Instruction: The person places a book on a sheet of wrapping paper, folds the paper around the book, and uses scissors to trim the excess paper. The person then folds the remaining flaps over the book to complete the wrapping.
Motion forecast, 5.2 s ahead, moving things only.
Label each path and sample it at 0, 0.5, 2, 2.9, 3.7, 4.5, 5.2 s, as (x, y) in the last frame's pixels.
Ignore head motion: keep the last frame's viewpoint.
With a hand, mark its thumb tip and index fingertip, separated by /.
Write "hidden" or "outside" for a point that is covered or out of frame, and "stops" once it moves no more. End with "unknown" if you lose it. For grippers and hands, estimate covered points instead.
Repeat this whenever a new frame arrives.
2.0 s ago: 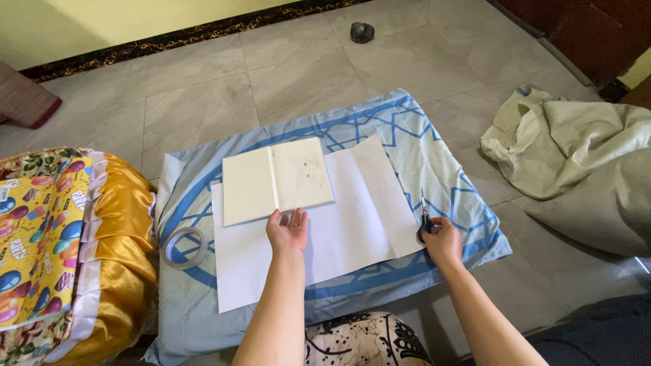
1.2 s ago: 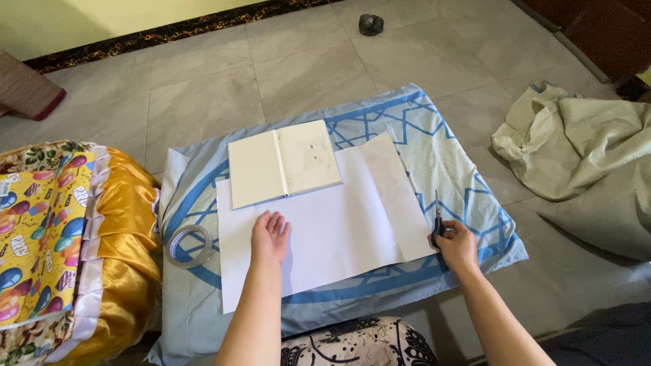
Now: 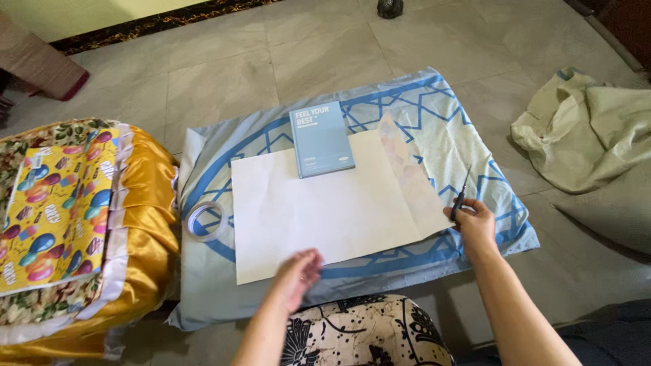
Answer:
white-backed wrapping paper sheet: (331, 205) (334, 204) (263, 166) (256, 175) (272, 198) stops
black-handled scissors: (460, 197) (464, 188) (504, 159) (389, 219) (382, 226) (368, 213) (379, 225)
left hand: (311, 256)/(314, 255) (314, 252)/(322, 246) (300, 192)/(322, 167) (250, 243)/(257, 231) (325, 240)/(327, 236) (320, 245)/(320, 239) (321, 234)/(330, 230)
right hand: (447, 209)/(456, 202) (454, 191)/(458, 187) (464, 158)/(511, 142) (367, 226)/(385, 220) (364, 227)/(369, 234) (354, 226)/(372, 224) (369, 238)/(369, 239)

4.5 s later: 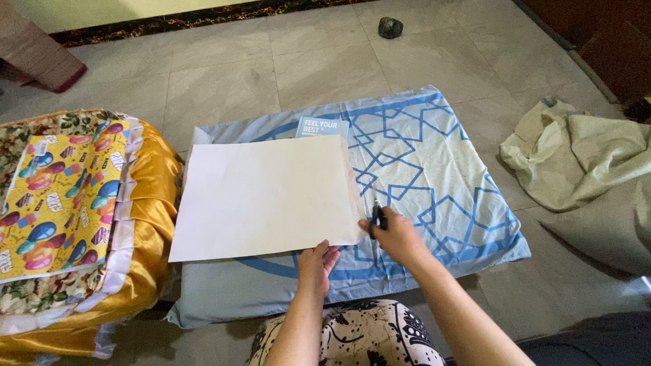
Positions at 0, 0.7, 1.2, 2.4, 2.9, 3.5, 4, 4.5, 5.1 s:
white-backed wrapping paper sheet: (275, 195) (272, 193) (267, 193) (267, 189) (283, 189) (300, 188) (300, 187) (303, 187) (298, 183)
black-handled scissors: (376, 211) (382, 226) (377, 225) (367, 196) (379, 185) (364, 195) (371, 177) (369, 152) (384, 153)
left hand: (324, 243)/(324, 237) (327, 232)/(335, 229) (325, 231)/(334, 231) (330, 233)/(330, 228) (344, 239)/(346, 239) (353, 235)/(356, 243) (338, 222)/(324, 195) (339, 221)/(324, 192) (329, 228)/(308, 202)
right hand: (363, 223)/(379, 222) (373, 237)/(373, 238) (369, 233)/(367, 237) (354, 212)/(370, 199) (370, 185)/(387, 165) (349, 205)/(367, 178) (357, 181)/(380, 161) (356, 160)/(373, 138) (382, 164)/(391, 148)

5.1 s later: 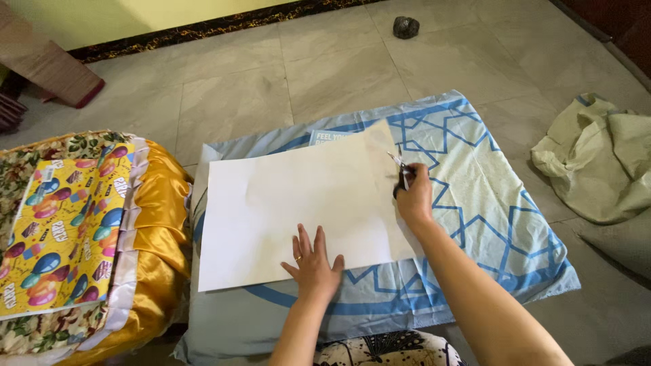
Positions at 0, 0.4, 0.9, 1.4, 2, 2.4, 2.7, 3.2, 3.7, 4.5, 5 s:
white-backed wrapping paper sheet: (307, 208) (303, 210) (298, 213) (302, 210) (301, 206) (302, 206) (300, 206) (298, 206) (295, 211) stops
black-handled scissors: (402, 174) (430, 187) (405, 268) (400, 287) (398, 270) (397, 267) (397, 267) (396, 266) (397, 267) (396, 260) (392, 256)
left hand: (341, 259)/(318, 230) (361, 265)/(368, 265) (347, 261)/(354, 252) (349, 258)/(355, 245) (346, 255)/(351, 242) (347, 255)/(352, 242) (347, 255)/(352, 241) (355, 256)/(360, 242) (353, 256)/(360, 244) stops
right hand: (399, 186)/(410, 169) (408, 193)/(427, 198) (403, 296)/(409, 261) (402, 296)/(396, 300) (401, 274)/(390, 289) (400, 273)/(390, 284) (400, 274)/(391, 283) (399, 276)/(388, 283) (400, 278)/(390, 282) (399, 269)/(391, 277) (398, 263)/(388, 272)

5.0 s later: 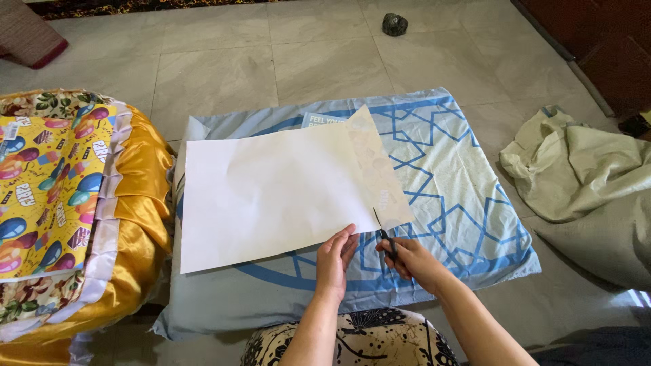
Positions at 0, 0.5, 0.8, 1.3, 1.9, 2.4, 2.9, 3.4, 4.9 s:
white-backed wrapping paper sheet: (291, 190) (289, 189) (290, 190) (290, 191) (294, 188) (297, 186) (303, 184) (302, 185) (299, 187)
black-handled scissors: (384, 235) (380, 227) (381, 227) (381, 225) (385, 235) (395, 233) (396, 229) (390, 230) (383, 219)
right hand: (389, 241)/(378, 250) (385, 235)/(375, 245) (383, 234)/(375, 244) (382, 230)/(375, 242) (386, 240)/(380, 253) (402, 239)/(396, 254) (398, 224)/(395, 244) (395, 224)/(386, 244) (385, 225)/(383, 242)

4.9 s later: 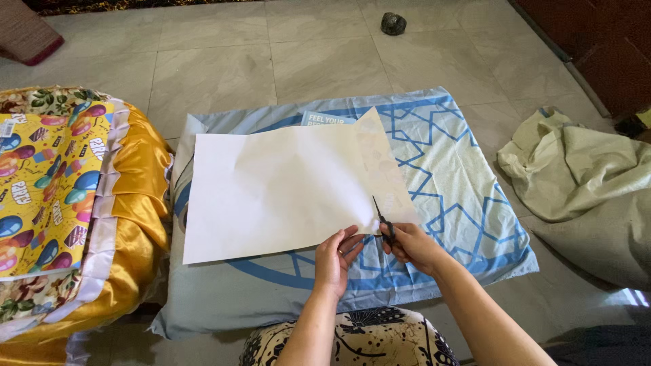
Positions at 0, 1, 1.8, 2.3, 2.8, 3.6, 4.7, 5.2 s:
black-handled scissors: (382, 219) (382, 217) (383, 213) (385, 210) (384, 205) (383, 199) (383, 198) (378, 200)
right hand: (384, 225)/(383, 241) (382, 225)/(380, 237) (382, 221)/(381, 232) (383, 218)/(383, 229) (384, 210)/(384, 225) (384, 204)/(381, 217) (383, 204)/(383, 216) (376, 207)/(374, 218)

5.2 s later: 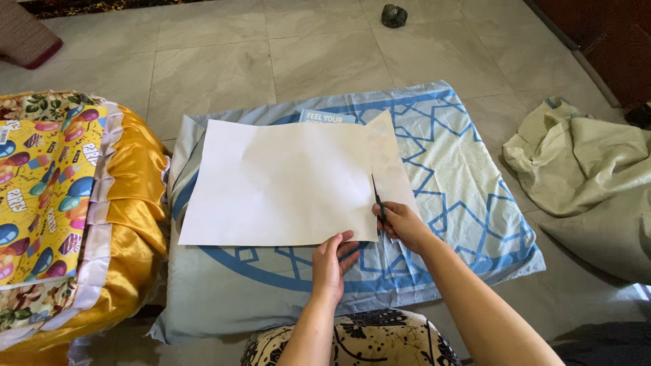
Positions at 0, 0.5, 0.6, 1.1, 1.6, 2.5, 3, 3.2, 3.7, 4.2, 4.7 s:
black-handled scissors: (378, 200) (377, 198) (378, 198) (377, 192) (378, 186) (377, 182) (378, 180) (377, 179) (376, 176) stops
right hand: (376, 207)/(374, 218) (374, 204)/(371, 214) (374, 204)/(371, 214) (374, 197)/(377, 210) (378, 189)/(379, 202) (375, 185)/(378, 198) (375, 185)/(376, 198) (374, 184)/(377, 196) (373, 180)/(376, 192) (369, 178)/(374, 190) (369, 178)/(372, 188)

